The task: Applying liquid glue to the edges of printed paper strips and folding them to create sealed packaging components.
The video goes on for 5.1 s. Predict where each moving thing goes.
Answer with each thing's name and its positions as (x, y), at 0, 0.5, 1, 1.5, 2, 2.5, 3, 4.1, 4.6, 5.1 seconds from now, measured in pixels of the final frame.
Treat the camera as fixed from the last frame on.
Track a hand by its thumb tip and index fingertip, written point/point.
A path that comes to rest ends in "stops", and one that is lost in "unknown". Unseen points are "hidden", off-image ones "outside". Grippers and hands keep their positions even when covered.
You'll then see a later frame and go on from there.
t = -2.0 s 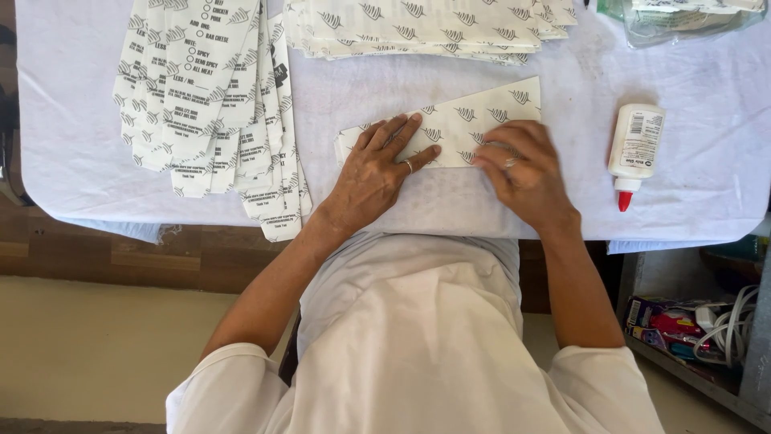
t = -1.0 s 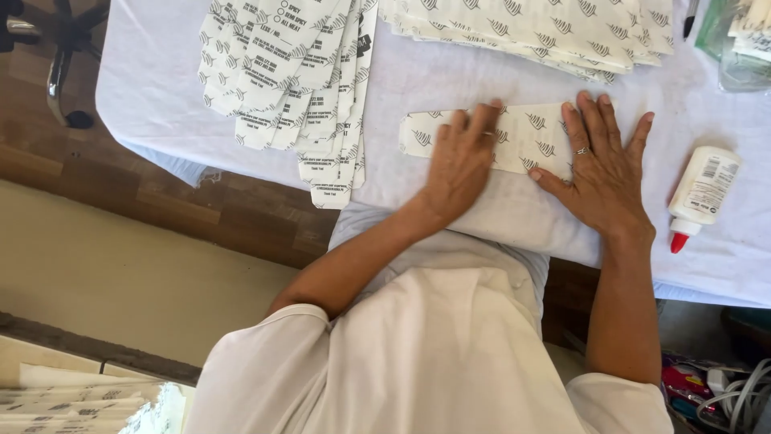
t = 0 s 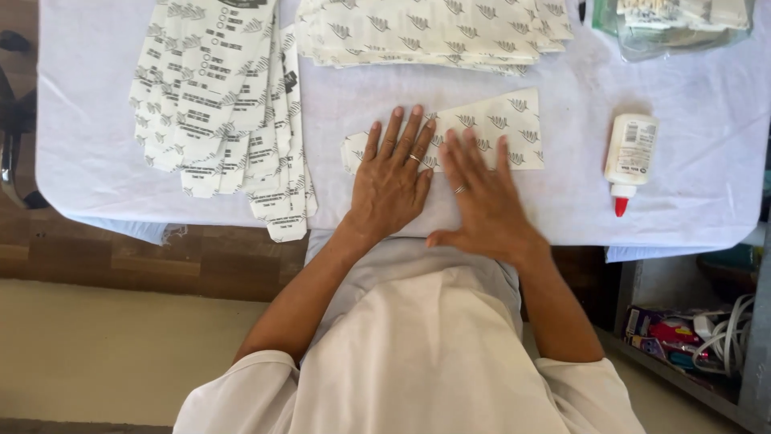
white glue bottle with red nozzle: (630, 156) (630, 156) (630, 156) (630, 156) (630, 156) (630, 156) (630, 156) (599, 181) (533, 176) (609, 177)
printed tapered paper sleeve: (452, 136) (455, 142) (450, 169) (285, 112) (212, 83) (218, 94) stops
printed tapered paper sleeve: hidden hidden (435, 26) (432, 20) (440, 136) (445, 155) (446, 155) (452, 151) stops
left hand: (429, 171)/(433, 123) (450, 194)/(459, 147) (445, 240)/(443, 178) (256, 106)/(245, 91) (229, 50)/(209, 17) (237, 25)/outside (241, 33)/outside (417, 183)/(411, 176) (410, 155)/(408, 157) (409, 142)/(399, 157)
right hand: (423, 242)/(448, 143) (476, 207)/(517, 132) (511, 127)/(541, 83) (466, 63)/(463, 22) (480, 153)/(464, 146) (468, 188)/(464, 165) (468, 186)/(467, 162) (592, 190)/(622, 176) (519, 186)/(550, 173) (600, 178)/(632, 185)

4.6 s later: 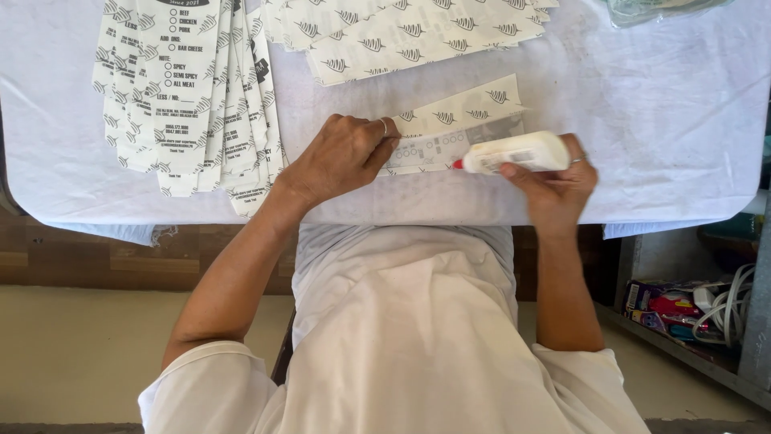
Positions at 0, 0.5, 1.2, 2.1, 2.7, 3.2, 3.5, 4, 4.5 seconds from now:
white glue bottle with red nozzle: (518, 154) (597, 152) (399, 164) (604, 136) stops
printed tapered paper sleeve: (434, 135) (434, 137) (424, 136) (431, 137) (430, 135) (431, 133) (432, 130) (430, 132) (421, 162)
left hand: (387, 140)/(386, 143) (385, 127)/(376, 143) (378, 116)/(371, 134) (391, 162)/(401, 147) (396, 160)/(404, 146) (424, 167)/(434, 136) (394, 157)/(392, 121) (396, 174)/(394, 135) (401, 211)/(409, 180)
right hand: (504, 166)/(535, 151) (588, 153)/(622, 158) (395, 172)/(424, 163) (531, 147)/(526, 144) (452, 150)/(451, 139) (439, 158)/(442, 92) (435, 161)/(443, 91) (437, 164)/(447, 91) (531, 92)/(532, 49)

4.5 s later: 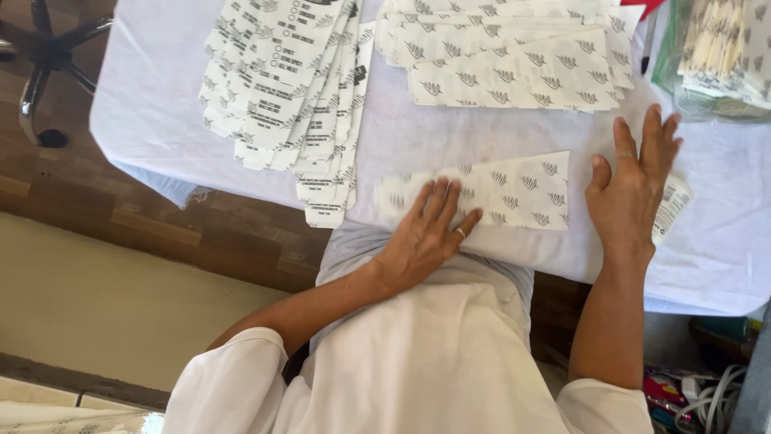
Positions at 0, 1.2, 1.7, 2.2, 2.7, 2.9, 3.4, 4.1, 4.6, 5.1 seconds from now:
white glue bottle with red nozzle: (671, 205) (671, 205) (671, 205) (671, 205) (671, 205) (671, 205) (676, 209) (646, 223) (689, 228) (616, 216)
printed tapered paper sleeve: (482, 194) (299, 72) (297, 84) (288, 73) stops
printed tapered paper sleeve: (518, 76) (529, 178) (532, 178) (533, 178) (534, 176) (532, 178) (545, 175) (534, 179) stops
left hand: (459, 234)/(478, 208) (272, 83)/(301, 47) (324, 57)/(316, 29) (325, 36)/outside (323, 40)/(294, 8) (323, 31)/(298, 11) (489, 174)/(482, 166) (482, 176)/(477, 181) (481, 173)/(473, 177) (480, 166)/(476, 174)
right hand: (603, 157)/(616, 121) (552, 197)/(542, 184) (554, 197)/(544, 184) (554, 196)/(544, 183) (554, 196)/(544, 183) (555, 197)/(546, 183) (669, 201)/(680, 192) (635, 229)/(675, 224) (672, 229)/(711, 239) (605, 221)/(642, 222)

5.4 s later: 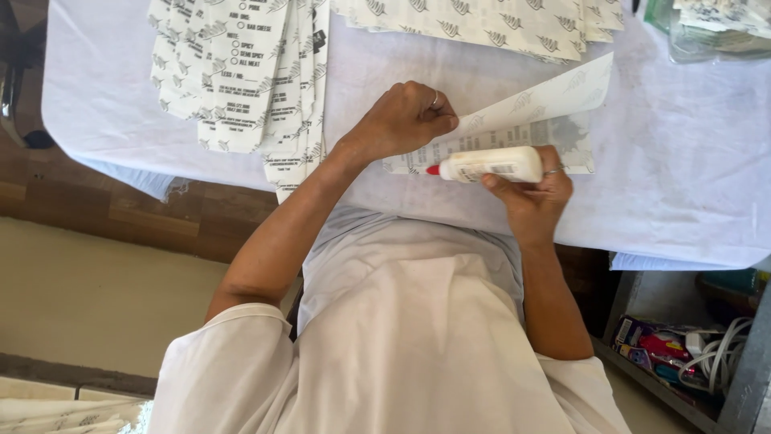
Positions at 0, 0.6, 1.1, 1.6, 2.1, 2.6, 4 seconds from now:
white glue bottle with red nozzle: (492, 166) (670, 165) (670, 182) stops
printed tapered paper sleeve: (494, 135) (500, 132) (509, 137) (503, 136) (499, 139) (497, 136) (490, 138)
left hand: (450, 120)/(449, 129) (440, 174)/(458, 158) (448, 180)/(466, 171) (450, 182)/(468, 171) (435, 170)/(434, 173) (442, 185)/(454, 170) (463, 209)/(403, 121)
right hand: (482, 174)/(513, 161) (695, 150)/(695, 144) (496, 208)/(512, 153) (560, 175)/(568, 161) (550, 167)/(555, 166) (515, 193)/(514, 165) (513, 173)/(588, 69)

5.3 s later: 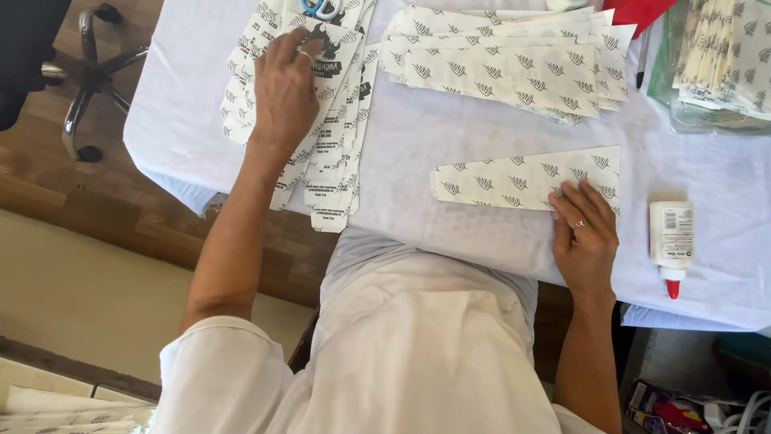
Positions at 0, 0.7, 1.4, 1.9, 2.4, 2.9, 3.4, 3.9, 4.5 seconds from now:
white glue bottle with red nozzle: (671, 240) (671, 240) (671, 240) (669, 242) (719, 257) (594, 222) (681, 238) (538, 212) (672, 219)
printed tapered paper sleeve: (532, 181) (537, 180) (543, 181) (539, 179) (536, 184) (530, 189) (531, 189) (517, 185) (537, 184)
left hand: (299, 77)/(311, 50) (331, 62)/(319, 14) (355, 77)/(375, 80) (486, 199)/(486, 190) (486, 203)/(482, 196) (477, 177)/(474, 176) (482, 166)/(469, 173) (482, 161)/(466, 173) (482, 188)/(477, 181)
right hand: (562, 207)/(554, 195) (563, 206)/(556, 194) (566, 207)/(568, 191) (658, 253)/(700, 244) (707, 257)/(753, 247) (583, 226)/(617, 222) (676, 232)/(708, 246) (533, 214)/(560, 208) (670, 210)/(717, 211)

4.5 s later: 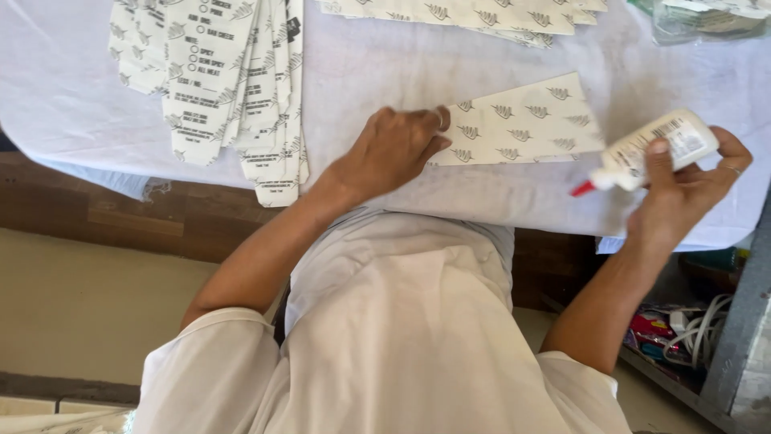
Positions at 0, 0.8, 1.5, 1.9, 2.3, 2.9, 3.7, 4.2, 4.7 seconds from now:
white glue bottle with red nozzle: (653, 151) (662, 165) stops
printed tapered paper sleeve: (506, 127) (488, 127) (488, 124) (478, 120) (476, 122) (491, 119) (448, 179) (218, 62) (218, 65)
printed tapered paper sleeve: (452, 12) (452, 12) (452, 12) (452, 12) (452, 12) (452, 12) (452, 12) (452, 2) (490, 110)
left hand: (444, 139)/(438, 131) (450, 150)/(455, 119) (445, 144)/(455, 115) (489, 145)/(502, 111) (398, 133)/(395, 94) (445, 154)/(443, 114) (422, 204)/(415, 212) (190, 65)/(184, 46) (220, 34)/outside
right hand: (651, 141)/(703, 137) (532, 157)/(530, 139) (523, 155)/(531, 106) (517, 154)/(541, 76) (520, 154)/(543, 76) (426, 202)/(440, 108) (556, 60)/(573, 15) (504, 47)/(487, 31) (521, 146)/(512, 129)

